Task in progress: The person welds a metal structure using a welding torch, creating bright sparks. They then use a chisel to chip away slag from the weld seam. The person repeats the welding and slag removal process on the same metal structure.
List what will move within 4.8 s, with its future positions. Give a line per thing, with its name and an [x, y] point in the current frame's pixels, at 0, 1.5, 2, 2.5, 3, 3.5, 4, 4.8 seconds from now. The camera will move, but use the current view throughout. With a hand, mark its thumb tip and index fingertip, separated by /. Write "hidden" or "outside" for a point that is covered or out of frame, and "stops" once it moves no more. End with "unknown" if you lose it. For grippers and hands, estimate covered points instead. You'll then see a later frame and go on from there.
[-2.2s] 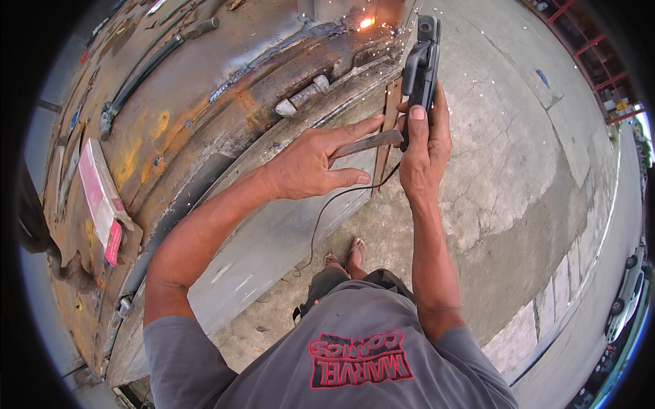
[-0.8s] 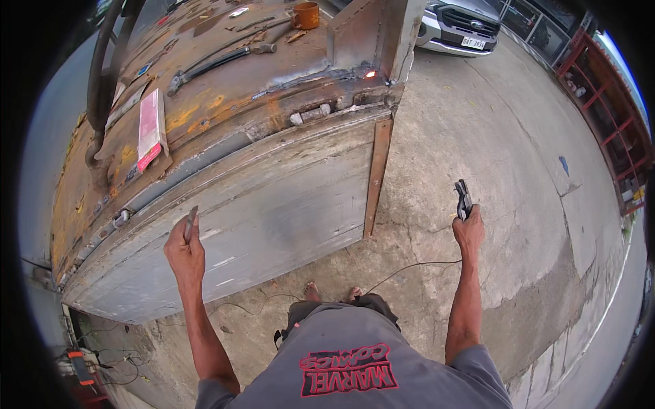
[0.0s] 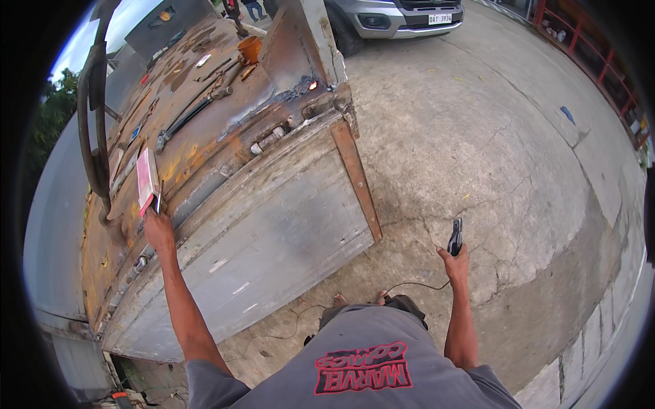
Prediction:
black electrode holder: [455, 238] [449, 241] [424, 217] [390, 217] [405, 220] [386, 227] [361, 238] [357, 247]
flat steel chisel: [159, 206] [148, 208] [163, 303] [188, 344] [277, 302] [266, 268] [289, 271] [290, 273]
thin grey welding rod: hidden hidden [151, 252] [205, 331] [300, 320] [270, 262] [288, 250] [281, 253]
left hand: [158, 204]/[152, 208] [147, 217]/[145, 219] [158, 297]/[152, 297] [182, 323]/[188, 322] [285, 291]/[293, 291] [269, 268]/[272, 255] [276, 265]/[284, 245] [280, 262]/[285, 246]
right hand: [439, 249]/[454, 251] [433, 254]/[448, 253] [410, 235]/[427, 230] [377, 238]/[396, 229] [390, 242]/[409, 230] [392, 246]/[392, 225] [377, 247]/[369, 230] [374, 260]/[365, 239]

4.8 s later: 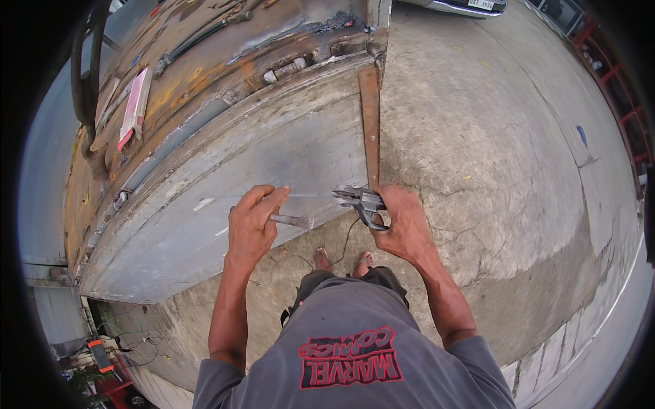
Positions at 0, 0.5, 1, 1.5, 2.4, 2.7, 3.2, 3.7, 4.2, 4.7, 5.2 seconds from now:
black electrode holder: [364, 202] [374, 223] [386, 200] [353, 154] [344, 151] [351, 155] [348, 153] [346, 152] [350, 154] [347, 154] [345, 154]
flat steel chisel: [287, 220] [291, 205] [331, 200] [314, 149] [304, 145] [304, 151] stops
thin grey welding rod: [279, 195] [287, 174] [360, 87] [344, 66] [337, 75] [346, 67] [341, 70] [339, 72] [344, 69] [341, 71] [339, 73]
left hand: [276, 206]/[286, 188] [289, 186]/[302, 169] [347, 213]/[352, 195] [323, 163]/[322, 171] [313, 163]/[323, 156] [316, 165]/[325, 162] stops
right hand: [380, 220]/[375, 196] [360, 260]/[379, 219] [340, 223]/[412, 189] [318, 178]/[377, 150] [310, 177]/[369, 149] [311, 177]/[377, 153] [310, 177]/[375, 153] stops

